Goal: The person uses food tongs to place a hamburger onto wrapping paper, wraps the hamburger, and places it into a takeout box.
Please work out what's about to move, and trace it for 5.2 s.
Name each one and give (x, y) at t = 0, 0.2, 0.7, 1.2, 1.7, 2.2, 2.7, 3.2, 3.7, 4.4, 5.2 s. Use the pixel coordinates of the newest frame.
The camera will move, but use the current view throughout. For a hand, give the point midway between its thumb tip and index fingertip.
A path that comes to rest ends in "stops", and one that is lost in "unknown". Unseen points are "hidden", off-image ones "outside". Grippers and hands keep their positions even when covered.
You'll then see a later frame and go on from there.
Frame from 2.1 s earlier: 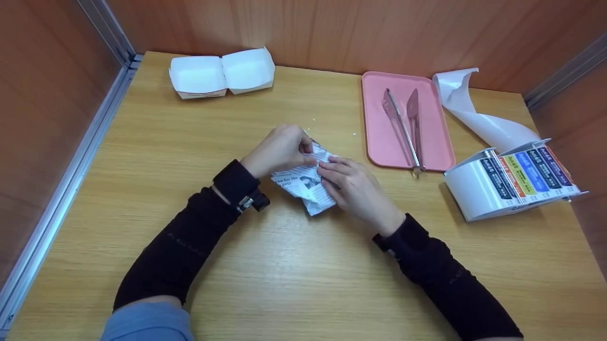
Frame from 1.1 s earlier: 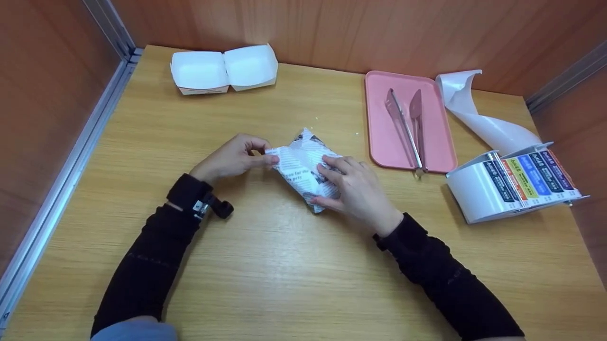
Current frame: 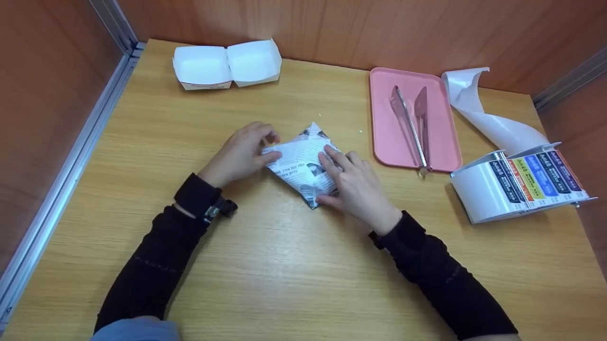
hamburger wrapped in newsprint paper: (307, 165) (313, 166) (318, 167) (322, 167) (321, 169) (323, 169) (322, 168) (320, 168) (314, 167) (313, 167) (323, 168)
left hand: (278, 153) (304, 161) (315, 167) (320, 166) (321, 167) (322, 168) (322, 167) (317, 164) (292, 163) (276, 157) (320, 164)
right hand: (314, 177) (315, 178) (330, 198) (316, 208) (320, 213) (321, 214) (333, 177) (322, 169) (319, 179) (320, 180) (333, 181)

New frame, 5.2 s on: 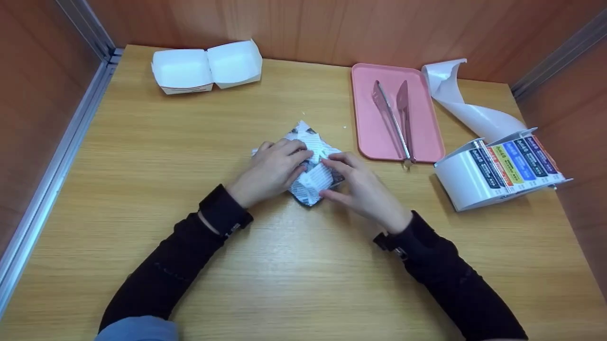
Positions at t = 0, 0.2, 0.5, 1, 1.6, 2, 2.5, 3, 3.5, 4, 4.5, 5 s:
right hand: (318, 177) (349, 180) (430, 187) (494, 193) (489, 191) stops

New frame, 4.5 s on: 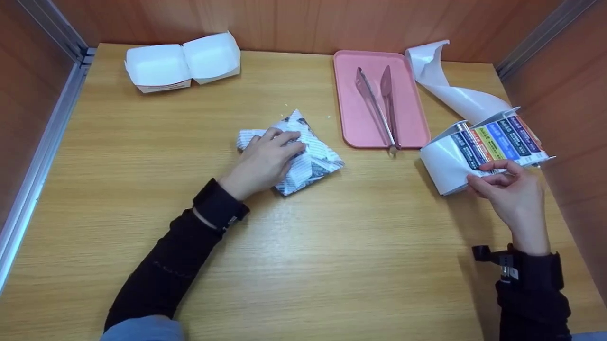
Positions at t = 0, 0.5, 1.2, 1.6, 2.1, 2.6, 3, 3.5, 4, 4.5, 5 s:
dark sticker label: (466, 152) (466, 152) (466, 152) (466, 152) (466, 152) (463, 151) (463, 151) (465, 145) (469, 134) (454, 85) (356, 132)
right hand: (470, 174) (472, 172) (472, 173) (472, 171) (474, 169) (469, 172) (468, 173) (474, 163) (480, 136) (470, 93) (371, 122)

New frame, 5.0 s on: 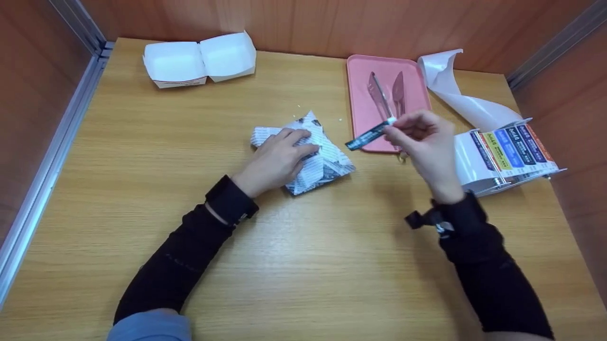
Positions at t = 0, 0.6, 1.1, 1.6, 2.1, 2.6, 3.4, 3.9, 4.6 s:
dark sticker label: (370, 135) (324, 128) (325, 132) (328, 132) (323, 134) (315, 135) stops
right hand: (386, 127) (338, 123) (334, 129) (333, 131) (327, 133) (324, 136) (323, 142) stops

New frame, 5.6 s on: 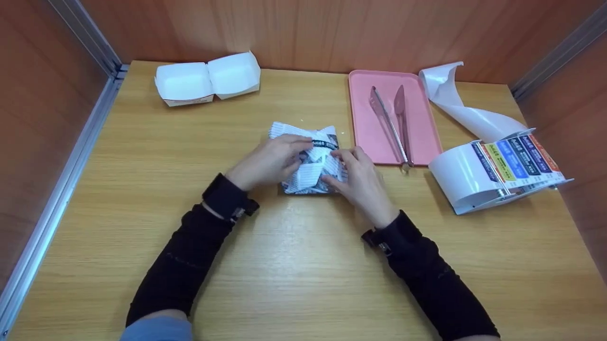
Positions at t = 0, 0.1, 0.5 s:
left hand: (302, 151) (294, 142) (245, 119)

